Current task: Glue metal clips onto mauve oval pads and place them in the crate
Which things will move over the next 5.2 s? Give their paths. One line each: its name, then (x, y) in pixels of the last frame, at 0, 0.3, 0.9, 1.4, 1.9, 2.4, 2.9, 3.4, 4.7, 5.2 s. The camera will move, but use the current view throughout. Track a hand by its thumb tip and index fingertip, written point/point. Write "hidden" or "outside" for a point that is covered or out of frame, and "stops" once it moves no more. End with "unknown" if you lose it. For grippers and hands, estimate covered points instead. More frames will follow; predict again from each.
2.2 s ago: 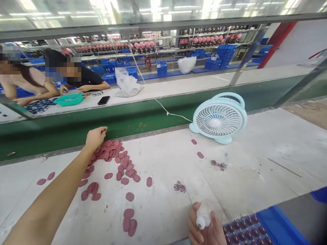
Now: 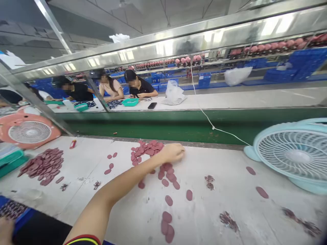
mauve oval pad: (189, 195) (189, 195) (189, 195) (189, 195) (188, 196) (189, 225) outside outside stops
metal clip: hidden hidden hidden (207, 177) (210, 200) stops
left hand: (183, 154)/(184, 150) (137, 133)/(136, 129) (139, 131)/(138, 128) (203, 175)/(212, 177) (192, 202)/(199, 200) (193, 228)/(200, 226) outside outside outside outside

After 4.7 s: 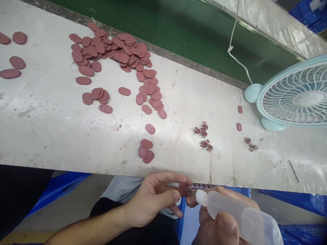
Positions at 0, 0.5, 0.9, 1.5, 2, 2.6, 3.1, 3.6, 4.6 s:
clear glue bottle: hidden (240, 222) (242, 226) (238, 170) (238, 156) stops
mauve oval pad: (182, 189) (183, 190) (182, 190) (177, 185) (158, 174) (165, 179) (173, 186) (176, 188) (179, 182)
metal clip: (204, 144) (204, 144) (204, 144) (204, 144) (204, 144) (210, 173) (182, 187) (182, 188) (186, 179)
left hand: (182, 194)/(187, 181) (182, 194)/(188, 181) (182, 194)/(188, 182) (176, 192)/(182, 178) (159, 176)/(161, 165) (167, 183)/(168, 172) (172, 197)/(175, 185) (175, 199)/(174, 199) (174, 191)/(176, 185)

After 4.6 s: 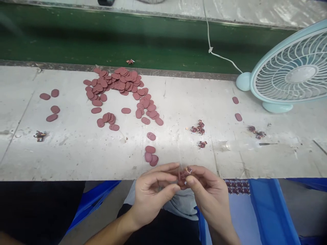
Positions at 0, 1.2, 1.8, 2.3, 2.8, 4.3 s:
mauve oval pad: (180, 178) (233, 206) (222, 208) (220, 207) (230, 198) hidden
mauve oval pad: (151, 136) hidden hidden hidden (141, 152) (139, 153)
metal clip: (186, 174) (233, 206) (222, 208) (220, 207) (230, 198) hidden
right hand: (189, 178)/(187, 172) (233, 205)/(234, 204) (219, 206)/(221, 204) (219, 205)/(220, 203) (238, 208)/(237, 212) (256, 154)/(229, 149)

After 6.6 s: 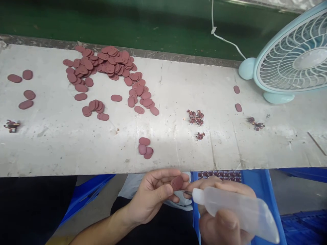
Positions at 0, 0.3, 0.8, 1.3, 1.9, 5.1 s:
clear glue bottle: (235, 210) (236, 154) (241, 145) stops
mauve oval pad: (177, 183) (175, 182) (171, 177) (165, 175) (173, 180) (230, 195)
metal clip: (200, 136) (200, 136) (200, 136) (199, 151) (178, 179) (230, 195)
left hand: (174, 186)/(179, 172) (173, 184)/(178, 172) (167, 178)/(174, 169) (163, 176)/(168, 165) (170, 187)/(169, 176) unknown
right hand: (234, 208)/(218, 180) (254, 149)/(241, 141) (209, 144)/(209, 146) (198, 156)/(198, 148) (180, 189)/(173, 179) (251, 191)/(238, 189)

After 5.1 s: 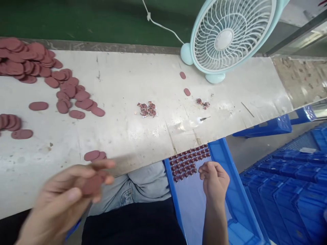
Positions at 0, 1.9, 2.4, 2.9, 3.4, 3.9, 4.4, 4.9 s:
clear glue bottle: (186, 125) hidden hidden (182, 167) (187, 124) stops
mauve oval pad: hidden (125, 178) (124, 179) (124, 179) (117, 178) (104, 180) (107, 180) (115, 179)
metal clip: (152, 112) (152, 112) (152, 112) (152, 112) (152, 112) (157, 123) (161, 132) (146, 176)
metal clip: (144, 112) (144, 112) (144, 112) (144, 112) (144, 112) (142, 116) (143, 132) (143, 132)

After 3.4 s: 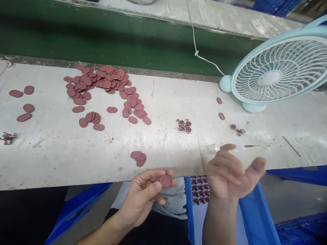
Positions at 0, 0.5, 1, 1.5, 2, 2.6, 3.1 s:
mauve oval pad: (165, 181) (156, 179) (158, 180) (165, 182) (168, 186) (168, 185) (167, 183)
metal clip: (188, 129) (190, 139) (193, 149) (185, 188) (174, 183) (174, 183) (172, 180)
metal clip: (181, 128) (181, 131) (185, 146) stops
left hand: (162, 181)/(165, 174) (154, 178)/(157, 170) (154, 179)/(158, 172) (163, 188)/(164, 177) (166, 194)/(166, 182) (167, 193)/(164, 191) (166, 189)/(166, 190)
right hand: (243, 154)/(231, 145) (175, 147)/(178, 129) (193, 152)/(194, 149) (183, 191)/(180, 183) (174, 189)/(170, 183) (173, 190)/(170, 185) (171, 188)/(169, 183)

